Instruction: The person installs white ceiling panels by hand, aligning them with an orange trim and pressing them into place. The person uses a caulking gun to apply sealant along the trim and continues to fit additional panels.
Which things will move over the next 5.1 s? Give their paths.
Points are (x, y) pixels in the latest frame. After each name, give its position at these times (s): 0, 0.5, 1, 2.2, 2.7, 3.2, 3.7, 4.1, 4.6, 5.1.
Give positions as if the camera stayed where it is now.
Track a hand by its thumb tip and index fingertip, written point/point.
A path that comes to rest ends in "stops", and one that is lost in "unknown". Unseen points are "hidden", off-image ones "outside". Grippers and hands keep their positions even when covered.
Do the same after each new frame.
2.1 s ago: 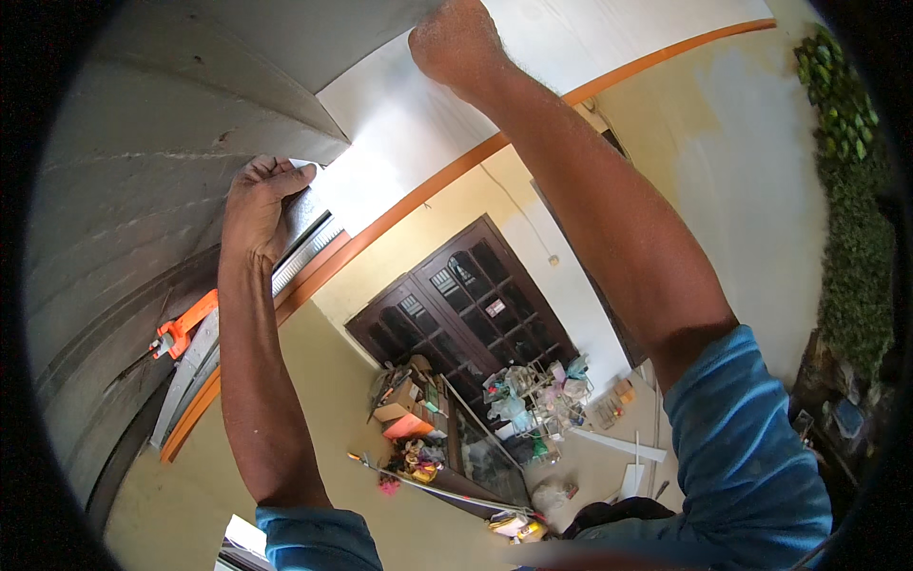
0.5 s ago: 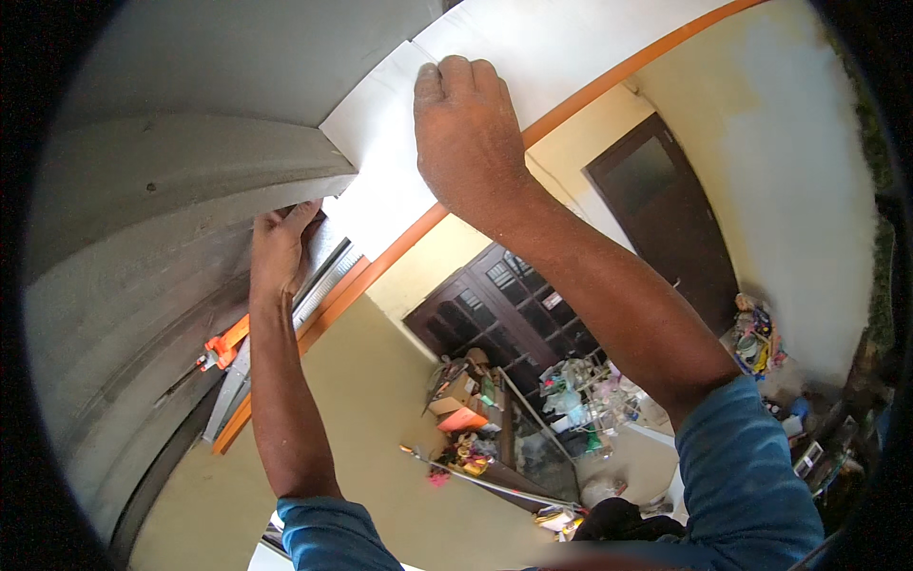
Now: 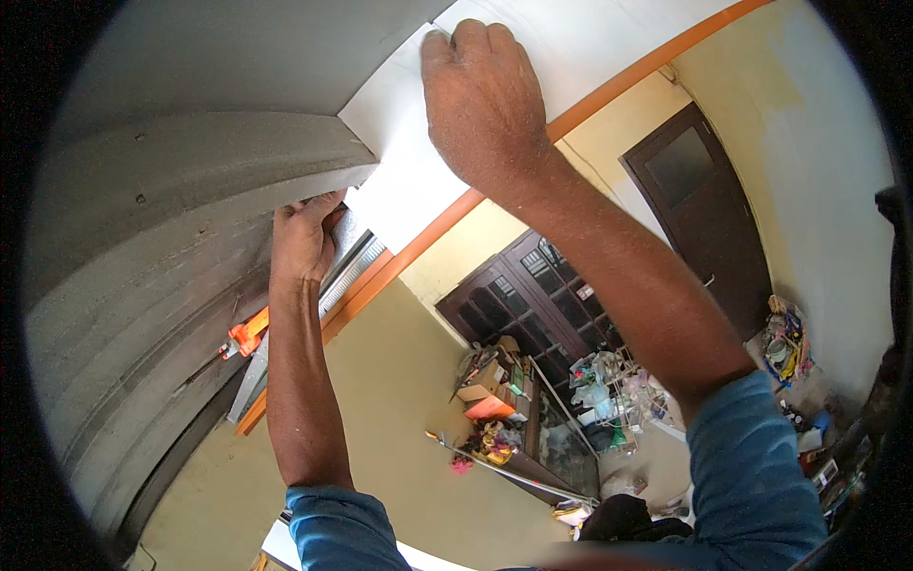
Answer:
notched white ceiling panel: (407, 150) (437, 133) (429, 136) (432, 131) (396, 117) (398, 108) (403, 106) (404, 107) (408, 104) (419, 141)
left hand: (335, 188)/(336, 181) (342, 187)/(347, 184) (333, 192)/(337, 190) (401, 227)/(370, 186) (510, 156)/(511, 90) (511, 162)/(520, 100) (508, 167)/(522, 113) (492, 168)/(525, 116) (494, 156)/(532, 115) (385, 240)/(365, 244)
right hand: (447, 79)/(441, 47) (489, 10)/(488, 3) (486, 6)/outside (465, 4)/(474, 7) (462, 14)/(488, 9) (471, 15)/(498, 6) (466, 20)/(500, 2) (468, 25)/outside (463, 29)/(499, 7) (461, 29)/outside

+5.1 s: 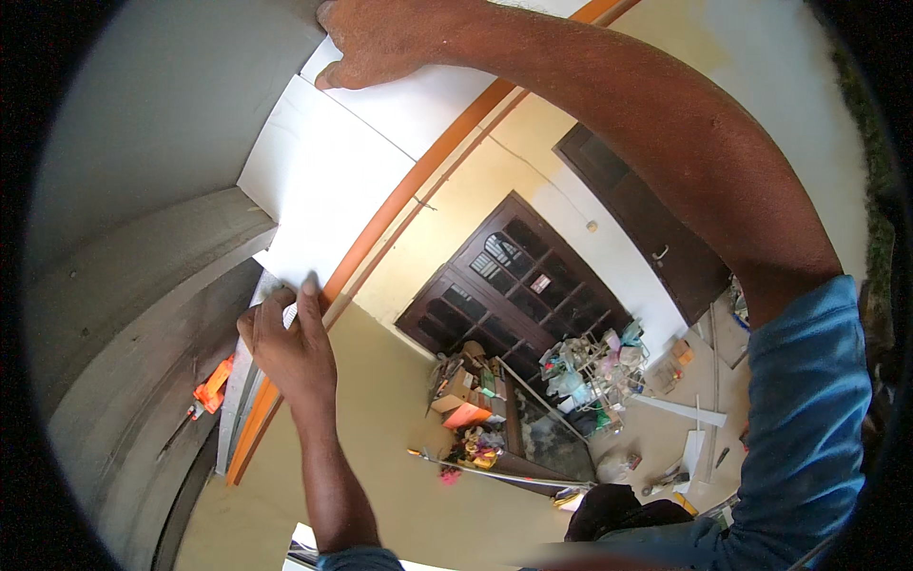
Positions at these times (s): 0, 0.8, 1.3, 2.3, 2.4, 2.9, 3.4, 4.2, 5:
notched white ceiling panel: (322, 186) (315, 188) (329, 178) (327, 179) (327, 171) (333, 182) (333, 172) (319, 176) (315, 167)
left hand: (304, 291)/(288, 296) (292, 280)/(303, 291) (294, 279)/(308, 292) (286, 282)/(295, 298) (289, 281)/(298, 299) (308, 271)/(325, 276) (291, 278)/(299, 295) (292, 278)/(298, 314) (288, 260)/(294, 287)
right hand: (334, 73)/(353, 25) (338, 62)/(354, 39) (345, 58)/(372, 34) (355, 62)/(370, 26) (350, 62)/(362, 26) (387, 33)/outside (352, 60)/(359, 16) (389, 266)/(361, 233) (389, 274)/(336, 230)

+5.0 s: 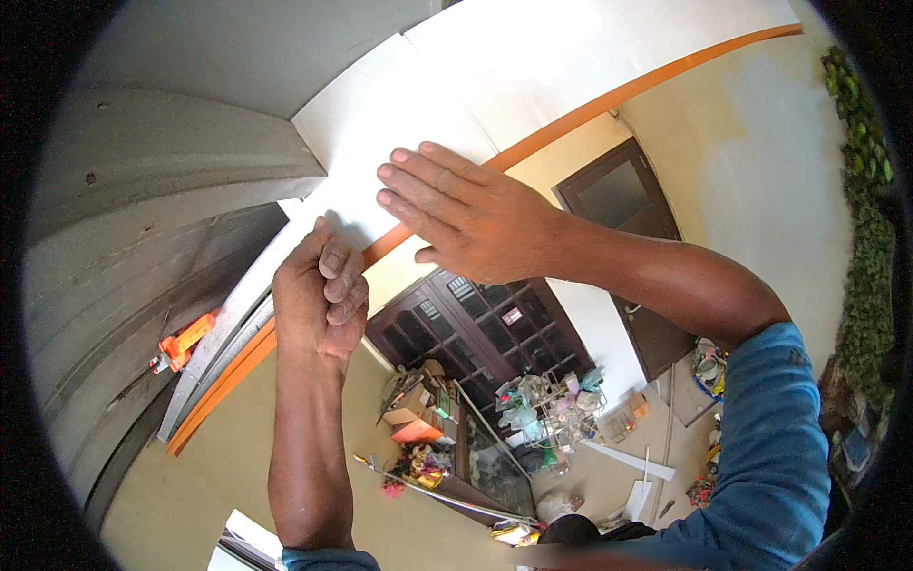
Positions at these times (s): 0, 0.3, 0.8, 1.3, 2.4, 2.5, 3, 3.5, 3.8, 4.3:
notched white ceiling panel: (378, 131) (382, 124) (380, 158) (373, 168) (381, 156) (381, 154) (377, 157) (380, 148) (378, 145) (388, 144)
left hand: (319, 219)/(323, 247) (335, 219)/(332, 263) (306, 262)/(321, 277) (327, 255)/(330, 269) (317, 253)/(323, 271) (314, 248)/(319, 269) (304, 242)/(315, 254) (316, 240)/(320, 256) (321, 238)/(328, 259) (322, 238)/(327, 262)
right hand: (424, 260)/(389, 198) (430, 254)/(382, 188) (452, 229)/(411, 180) (451, 224)/(410, 178) (486, 207)/(463, 160) (491, 207)/(468, 158) (499, 200)/(466, 153) (494, 201)/(467, 159) (489, 197)/(463, 161) (478, 23)/(473, 7)

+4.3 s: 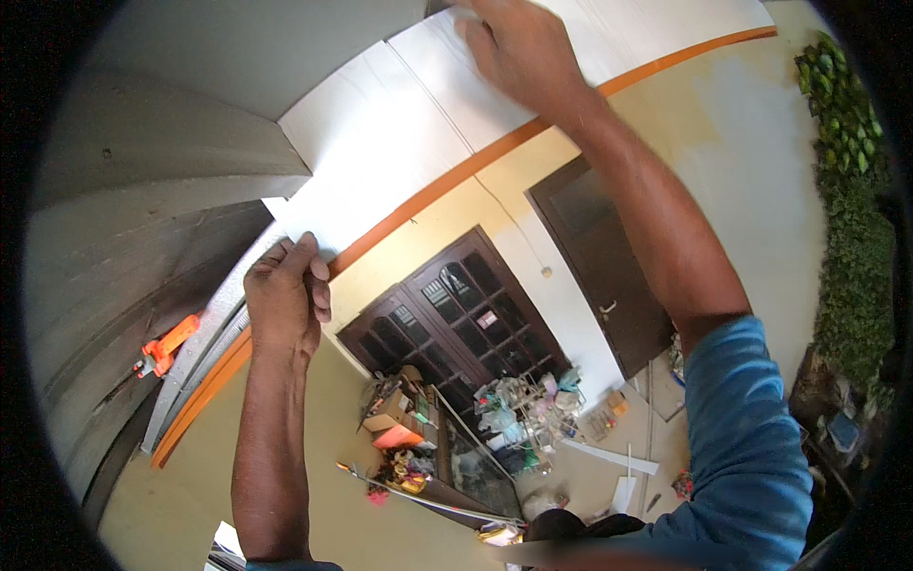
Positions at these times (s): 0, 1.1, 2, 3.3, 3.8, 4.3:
left hand: (307, 236)/(312, 259) (302, 240)/(306, 261) (295, 244)/(300, 266) (309, 238)/(315, 259) (309, 240)/(318, 255) (319, 281)/(331, 303)
right hand: (459, 32)/(455, 17) (430, 17)/(444, 17) (421, 24)/(439, 15) (387, 56)/(409, 57) (397, 30)/(412, 35) (472, 51)/(472, 46)

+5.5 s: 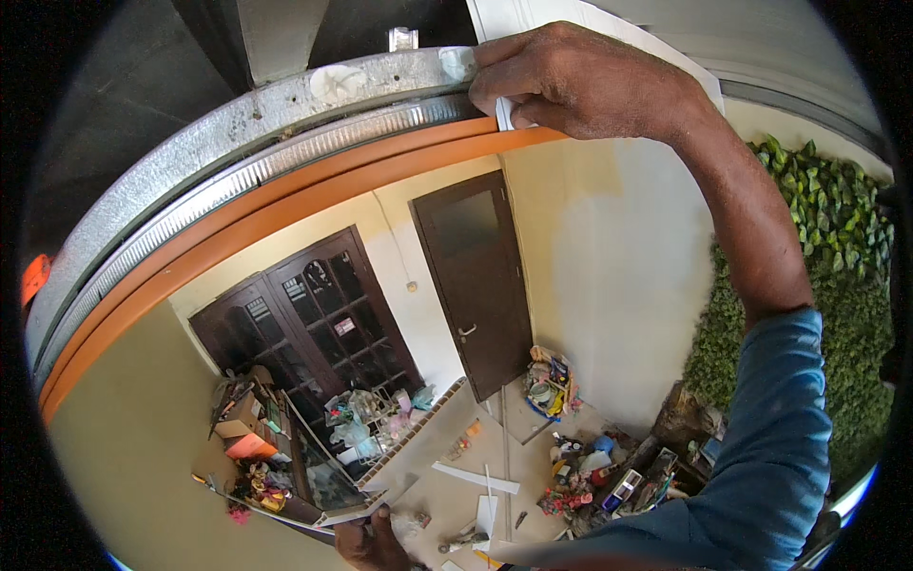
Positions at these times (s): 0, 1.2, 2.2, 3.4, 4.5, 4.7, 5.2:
notched white ceiling panel: (385, 460) (401, 346) (360, 414) (403, 440) (378, 423) (374, 432) (401, 437)
left hand: (384, 511)/(371, 503) (365, 444)/(366, 445) (318, 430)/(310, 414) (320, 437)/(302, 419) (337, 441)/(335, 427) (335, 439)/(327, 421) (337, 438)/(316, 422)
right hand: (523, 111)/(490, 103) (504, 160)/(502, 140) (468, 368)/(483, 349) (479, 373)/(497, 356) (489, 369)/(499, 359) (488, 372)/(497, 361) (493, 361)/(511, 345)

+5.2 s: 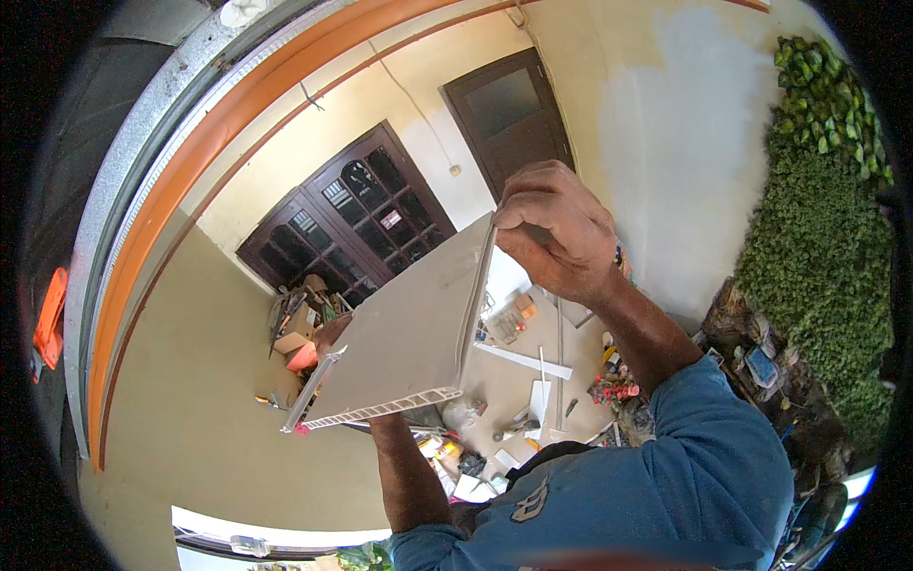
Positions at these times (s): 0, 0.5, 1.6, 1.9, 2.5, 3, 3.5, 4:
notched white ceiling panel: (407, 328) (389, 368) (385, 356) (374, 339) (342, 342) (328, 362) (329, 365) (311, 359)
left hand: (358, 334)/(338, 321) (378, 339)/(365, 327) (377, 337)/(367, 328) (384, 320)/(371, 309) (370, 369)/(378, 355) (356, 389)/(312, 369) (347, 390)/(298, 370) (327, 382)/(278, 373)
right hand: (484, 239)/(499, 220) (464, 307)/(458, 298) (459, 306)/(459, 292) (455, 314)/(454, 299) (420, 361)/(407, 343) (414, 373)/(399, 359) (410, 378)/(394, 366) (382, 361)/(372, 355)

